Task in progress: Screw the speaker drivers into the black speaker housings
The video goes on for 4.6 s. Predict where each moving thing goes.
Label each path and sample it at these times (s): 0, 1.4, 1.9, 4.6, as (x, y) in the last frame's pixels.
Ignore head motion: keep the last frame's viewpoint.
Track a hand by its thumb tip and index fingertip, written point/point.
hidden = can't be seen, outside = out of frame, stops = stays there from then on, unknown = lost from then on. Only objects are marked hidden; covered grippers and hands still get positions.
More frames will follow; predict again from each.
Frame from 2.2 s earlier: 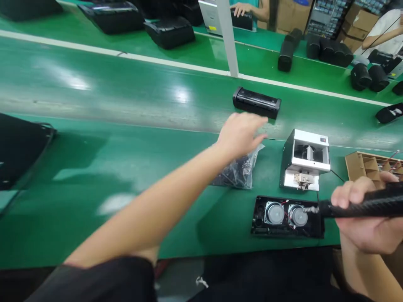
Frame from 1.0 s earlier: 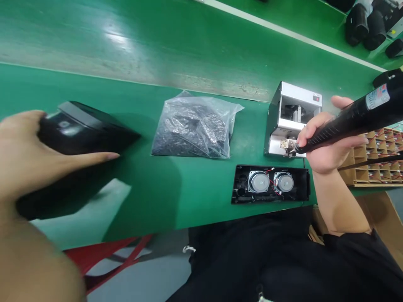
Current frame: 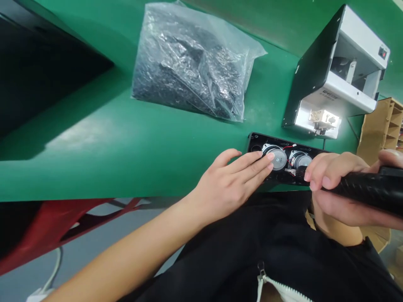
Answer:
black electric screwdriver: (365, 188) (347, 195) (348, 193) outside
black speaker housing with two fitted drivers: (287, 162) (286, 161) (285, 162) (300, 164)
left hand: (256, 175)/(278, 169) (263, 173)/(273, 169) (263, 174)/(272, 170) (275, 178)/(279, 174)
right hand: outside/(391, 160) outside/(385, 177) outside/(389, 173) unknown

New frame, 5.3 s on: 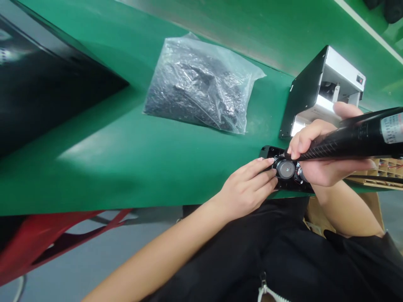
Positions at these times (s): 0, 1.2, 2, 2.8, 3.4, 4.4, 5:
black electric screwdriver: (353, 141) (354, 141) (355, 146) (353, 143) (351, 149) (336, 152) outside
left hand: (276, 187)/(277, 181) (276, 185)/(278, 181) (274, 186)/(278, 183) (276, 184)/(277, 182) (276, 185)/(275, 183) (276, 185)/(276, 180) (269, 181)/(276, 175)
right hand: (387, 179)/(339, 107) (379, 179)/(335, 111) outside/(333, 125) (401, 187)/(330, 121) (384, 192)/(333, 117) (327, 188)/(305, 129) outside

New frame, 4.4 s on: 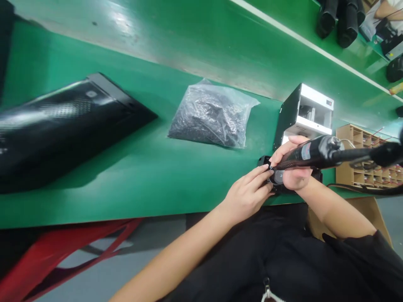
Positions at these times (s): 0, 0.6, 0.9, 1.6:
black electric screwdriver: (309, 154) (365, 120) (358, 130) (314, 178)
left hand: (273, 191)/(272, 187) (267, 189)/(272, 182) (272, 190)/(266, 157) (277, 193)/(267, 155)
right hand: (303, 180)/(287, 141) (380, 135)/(351, 111) (394, 145)/(366, 106) (355, 209)/(309, 155)

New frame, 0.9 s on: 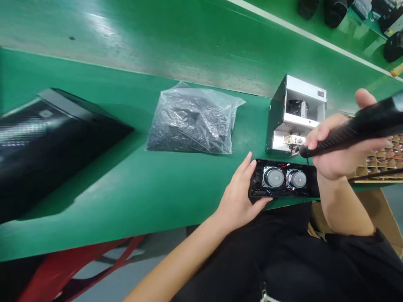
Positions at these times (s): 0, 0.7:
black electric screwdriver: (356, 128) (305, 189)
right hand: (402, 148)/(364, 96) (354, 227)/(297, 164)

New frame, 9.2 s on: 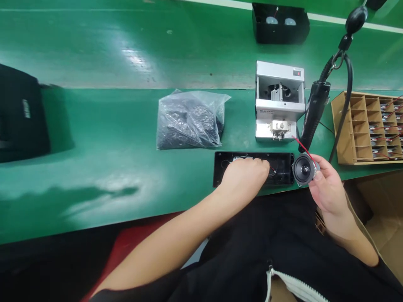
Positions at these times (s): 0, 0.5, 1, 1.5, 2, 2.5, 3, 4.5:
round speaker driver with red wire: (304, 169) (283, 175) (269, 169) stops
left hand: (252, 170)/(257, 174) (250, 167)/(256, 168) (243, 171)/(246, 170) (241, 171)/(247, 169) (241, 170)/(247, 168) stops
right hand: (314, 171)/(305, 159) (279, 188)/(282, 170) (273, 177)/(267, 165) (273, 176)/(266, 163) stops

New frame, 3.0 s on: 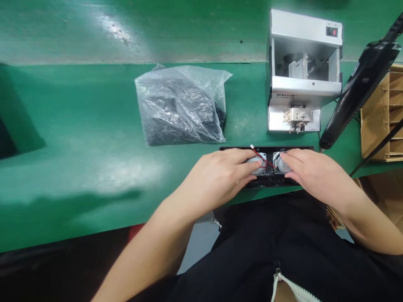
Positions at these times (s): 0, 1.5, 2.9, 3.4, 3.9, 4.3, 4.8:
black electric screwdriver: (357, 92) (357, 92) (354, 96) outside (393, 47) (380, 59) (384, 59)
black speaker housing: (268, 167) (268, 167) (272, 167) (245, 168) stops
round speaker driver with red wire: (257, 164) (258, 166) (257, 166) (235, 159) (226, 158) stops
round speaker driver with red wire: (281, 163) (282, 163) (284, 164) (268, 162) stops
left hand: (253, 171)/(259, 166) (255, 171)/(261, 163) (251, 183)/(266, 142) (262, 179)/(266, 167) (266, 169)/(267, 157) stops
right hand: (288, 173)/(281, 158) (287, 174)/(280, 158) (330, 133)/(355, 99) outside unknown

